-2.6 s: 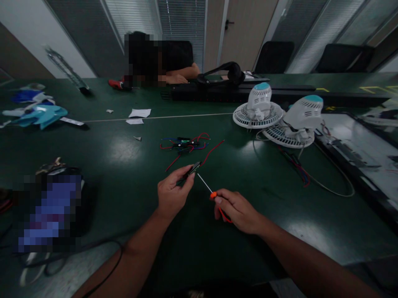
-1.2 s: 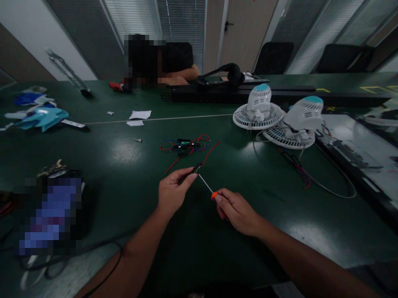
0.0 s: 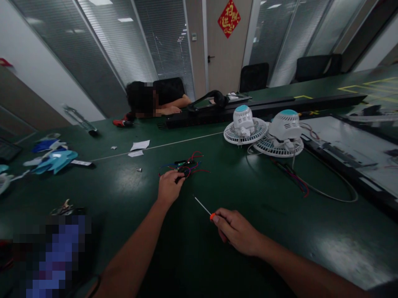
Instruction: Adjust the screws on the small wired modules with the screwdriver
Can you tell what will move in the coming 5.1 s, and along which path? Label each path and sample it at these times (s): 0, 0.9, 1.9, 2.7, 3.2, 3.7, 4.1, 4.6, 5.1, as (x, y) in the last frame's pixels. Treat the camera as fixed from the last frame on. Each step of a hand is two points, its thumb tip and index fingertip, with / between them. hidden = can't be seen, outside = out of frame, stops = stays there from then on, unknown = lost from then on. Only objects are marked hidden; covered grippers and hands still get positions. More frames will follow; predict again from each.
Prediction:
orange and black screwdriver: (213, 217) (213, 218) (311, 175) (254, 185) (284, 169) (207, 218) (215, 206) (210, 210) (205, 220)
small wired module: (285, 169) (285, 169) (285, 169) (236, 176) (276, 165) (197, 214) (180, 215) (172, 211) (174, 211)
small wired module: (293, 175) (293, 175) (293, 175) (240, 184) (274, 173) (270, 178) stops
left hand: (183, 177)/(185, 176) (183, 177)/(184, 173) (211, 227)/(205, 233) (206, 221)/(204, 228) (208, 223)/(206, 229) (195, 207)/(201, 209) (182, 200)/(186, 202) (169, 198)/(177, 214) (171, 200)/(179, 216)
right hand: (213, 217)/(214, 229) (212, 218)/(214, 229) (301, 180)/(300, 174) (250, 188)/(249, 188) (282, 174)/(286, 177) (204, 224)/(205, 229) (213, 212)/(213, 215) (220, 219)/(214, 211) (214, 226)/(208, 221)

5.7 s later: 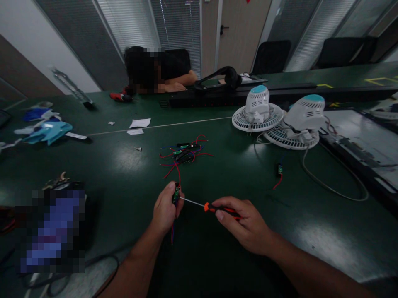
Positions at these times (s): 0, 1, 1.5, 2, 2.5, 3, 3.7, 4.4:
left hand: (174, 183)/(181, 197) (180, 185)/(183, 193) (183, 185)/(182, 191) unknown
right hand: (217, 214)/(210, 209) (217, 213)/(217, 226) (219, 217)/(228, 232) (220, 212)/(213, 214) (222, 195)/(213, 213) (218, 202)/(221, 219) (219, 207)/(221, 218) (228, 186)/(218, 208)

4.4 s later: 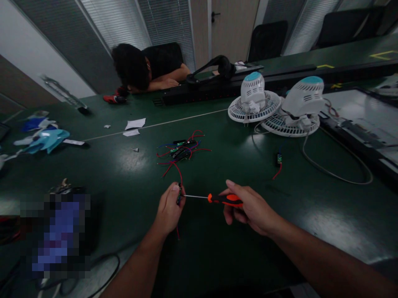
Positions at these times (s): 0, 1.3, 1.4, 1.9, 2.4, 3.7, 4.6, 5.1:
right hand: (224, 180)/(216, 202) (216, 199)/(219, 210) (218, 194)/(225, 214) (217, 198)/(225, 216) (217, 200)/(226, 215) (226, 179)/(215, 197) (216, 199)/(219, 209) (218, 191)/(225, 215)

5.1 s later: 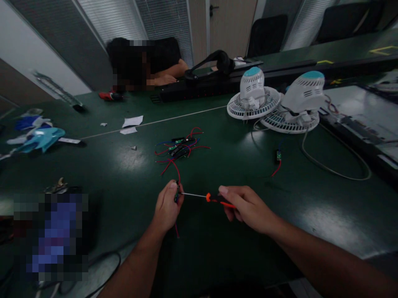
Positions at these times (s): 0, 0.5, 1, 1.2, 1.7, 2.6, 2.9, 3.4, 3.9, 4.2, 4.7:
right hand: (218, 188)/(225, 213) (216, 196)/(223, 211) (215, 199)/(221, 209) (215, 199)/(219, 207) (221, 184)/(215, 197) (219, 189)/(216, 182) (218, 190)/(217, 180) (223, 183)/(217, 181) (220, 188)/(216, 181) stops

